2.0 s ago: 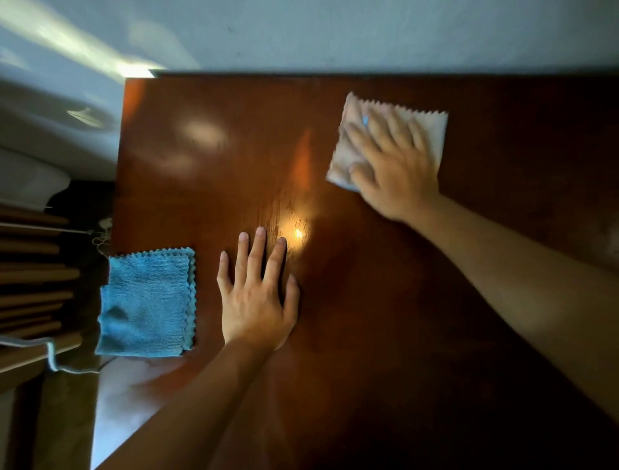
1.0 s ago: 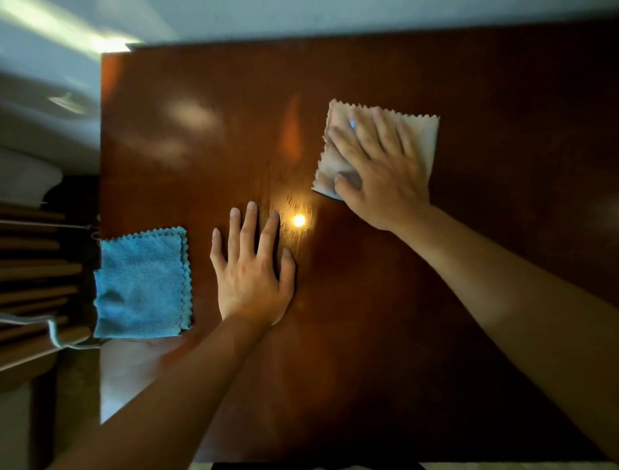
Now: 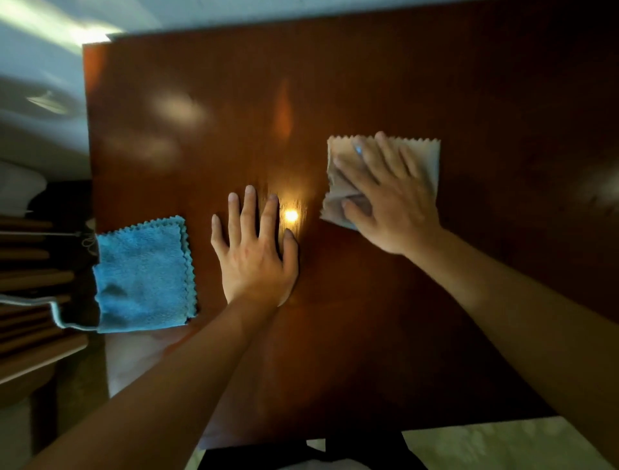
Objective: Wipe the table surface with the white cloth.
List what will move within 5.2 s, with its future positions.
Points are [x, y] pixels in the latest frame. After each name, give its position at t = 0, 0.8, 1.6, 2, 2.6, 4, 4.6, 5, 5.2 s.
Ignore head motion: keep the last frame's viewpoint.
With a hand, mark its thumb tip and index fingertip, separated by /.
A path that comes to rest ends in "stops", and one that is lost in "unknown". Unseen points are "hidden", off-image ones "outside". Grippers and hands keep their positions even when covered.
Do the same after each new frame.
white cloth with zigzag edges: [381, 183] [347, 321] [387, 277] [378, 328] [408, 336] [364, 340] [377, 272] [410, 214] [397, 222]
left hand: [285, 229]/[267, 195] [295, 235]/[282, 198] [296, 236]/[286, 200] [297, 238]/[286, 202] [298, 240]/[287, 200] [299, 239]/[287, 200] [301, 238]/[287, 200] [303, 239]/[289, 200] [307, 238]/[295, 201]
right hand: [343, 201]/[340, 155] [309, 324]/[313, 281] [341, 275]/[361, 230] [330, 324]/[352, 282] [362, 328]/[391, 289] [324, 345]/[328, 301] [335, 282]/[334, 241] [368, 230]/[366, 189] [356, 240]/[350, 198]

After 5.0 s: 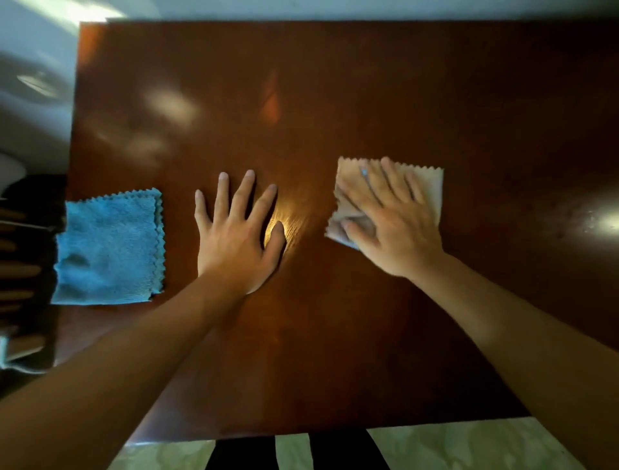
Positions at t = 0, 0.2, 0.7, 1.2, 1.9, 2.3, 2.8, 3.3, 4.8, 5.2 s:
white cloth with zigzag edges: [386, 204] [374, 211] [372, 176] [358, 248] [381, 208] [347, 186] [356, 103] [370, 121] [416, 61] [405, 161]
left hand: [279, 221]/[269, 185] [284, 220]/[275, 186] [283, 211]/[271, 175] [281, 211]/[271, 175] [281, 211]/[270, 176] [281, 210]/[271, 175] [282, 211]/[271, 176] [296, 194]/[289, 172] [308, 195]/[302, 162] [311, 194]/[307, 164]
right hand: [345, 218]/[345, 179] [333, 226]/[329, 186] [335, 192]/[325, 156] [326, 276]/[310, 236] [342, 230]/[334, 189] [312, 209]/[301, 169] [315, 115]/[314, 83] [334, 137]/[328, 103] [375, 72]/[377, 41] [366, 181]/[358, 143]

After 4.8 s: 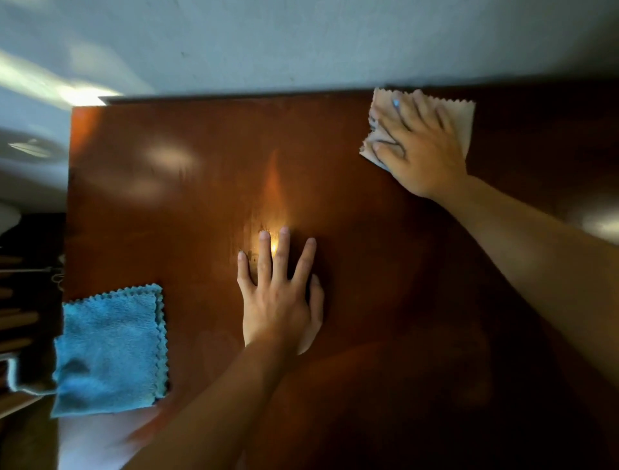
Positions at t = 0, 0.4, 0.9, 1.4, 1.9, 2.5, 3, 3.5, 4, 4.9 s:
white cloth with zigzag edges: [419, 133] [411, 241] [429, 179] [431, 142] [427, 176] [432, 248] [441, 256] [445, 219] [453, 299] [428, 412]
left hand: [313, 278]/[305, 241] [316, 279]/[310, 243] [364, 301]/[355, 264] [361, 302]/[353, 264] [360, 303]/[352, 265] [362, 302]/[355, 263] [363, 302]/[354, 263] [366, 301]/[355, 263] [368, 303]/[356, 263] [373, 362]/[364, 319]
right hand: [376, 145]/[377, 110] [372, 263]/[362, 220] [387, 195]/[386, 158] [388, 157]/[389, 118] [388, 196]/[383, 157] [395, 273]/[385, 230] [398, 274]/[394, 231] [402, 233]/[401, 192] [407, 311]/[408, 265] [379, 415]/[392, 368]

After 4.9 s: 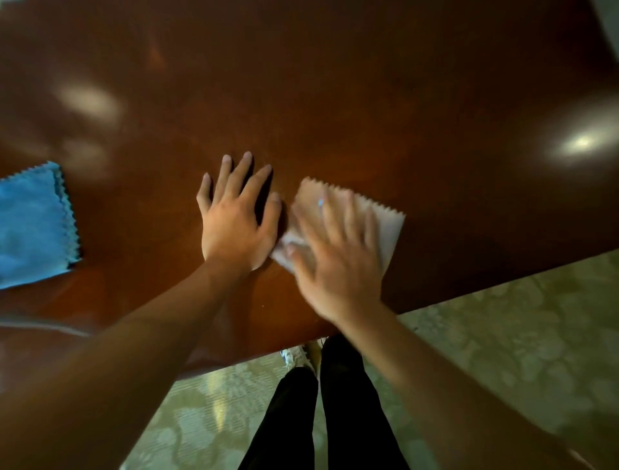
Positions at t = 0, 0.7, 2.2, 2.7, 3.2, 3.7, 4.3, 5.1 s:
white cloth with zigzag edges: [339, 235] [335, 278] [426, 157] [412, 151] [375, 148] [353, 134] [384, 100] [368, 24]
left hand: [272, 191]/[265, 164] [279, 198]/[265, 165] [279, 199]/[265, 165] [278, 197]/[265, 166] [280, 199]/[266, 166] [279, 179]/[263, 153] [316, 93]/[294, 66] [315, 96]/[293, 68]
right hand: [292, 244]/[301, 205] [288, 287]/[294, 247] [383, 159]/[396, 127] [371, 161]/[378, 133] [335, 170]/[333, 134] [318, 161]/[307, 127] [347, 125]/[335, 93] [330, 49]/[323, 16]

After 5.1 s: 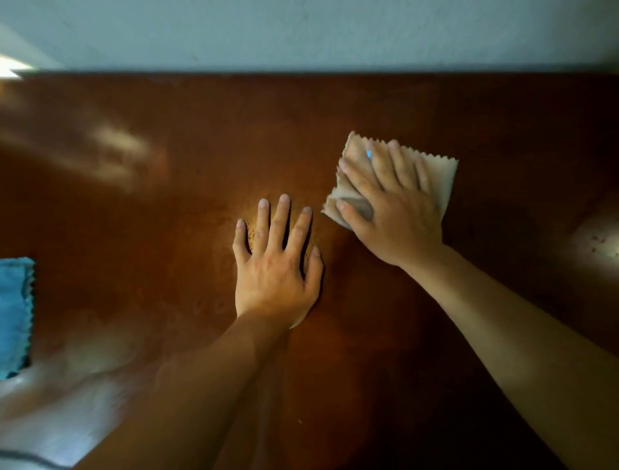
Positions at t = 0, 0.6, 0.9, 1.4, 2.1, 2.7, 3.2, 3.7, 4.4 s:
white cloth with zigzag edges: [392, 186] [366, 141] [344, 143] [335, 135] [400, 203] [424, 202] [438, 181] [394, 310] [365, 428]
left hand: [313, 249]/[300, 209] [313, 247]/[301, 209] [313, 248]/[300, 210] [313, 248]/[302, 213] [314, 249]/[303, 212] [313, 250]/[302, 211] [313, 249]/[300, 209] [314, 248]/[300, 208] [326, 271]/[324, 233]
right hand: [343, 202]/[346, 161] [320, 155]/[321, 118] [304, 160]/[300, 124] [294, 149]/[296, 114] [355, 211]/[362, 172] [379, 209]/[387, 170] [389, 183]/[396, 147] [347, 317]/[348, 273] [316, 432]/[323, 386]

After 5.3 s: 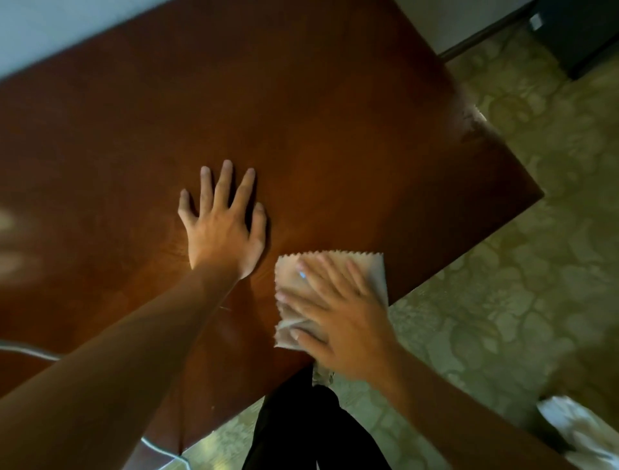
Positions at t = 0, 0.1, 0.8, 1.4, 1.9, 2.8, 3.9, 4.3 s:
white cloth with zigzag edges: [331, 301] [364, 257] [346, 197] [329, 212] [313, 157] [300, 120] [246, 39] [239, 41]
left hand: [257, 202]/[246, 169] [257, 201]/[245, 168] [259, 207]/[246, 173] [260, 208]/[247, 175] [259, 207]/[247, 176] [226, 117]/[203, 92] [229, 118]/[207, 96] [230, 119]/[207, 97]
right hand: [294, 323]/[283, 282] [322, 271]/[319, 231] [312, 221]/[302, 184] [299, 240]/[284, 203] [286, 188]/[270, 156] [280, 154]/[255, 128] [224, 72]/[206, 48] [214, 76]/[196, 51]

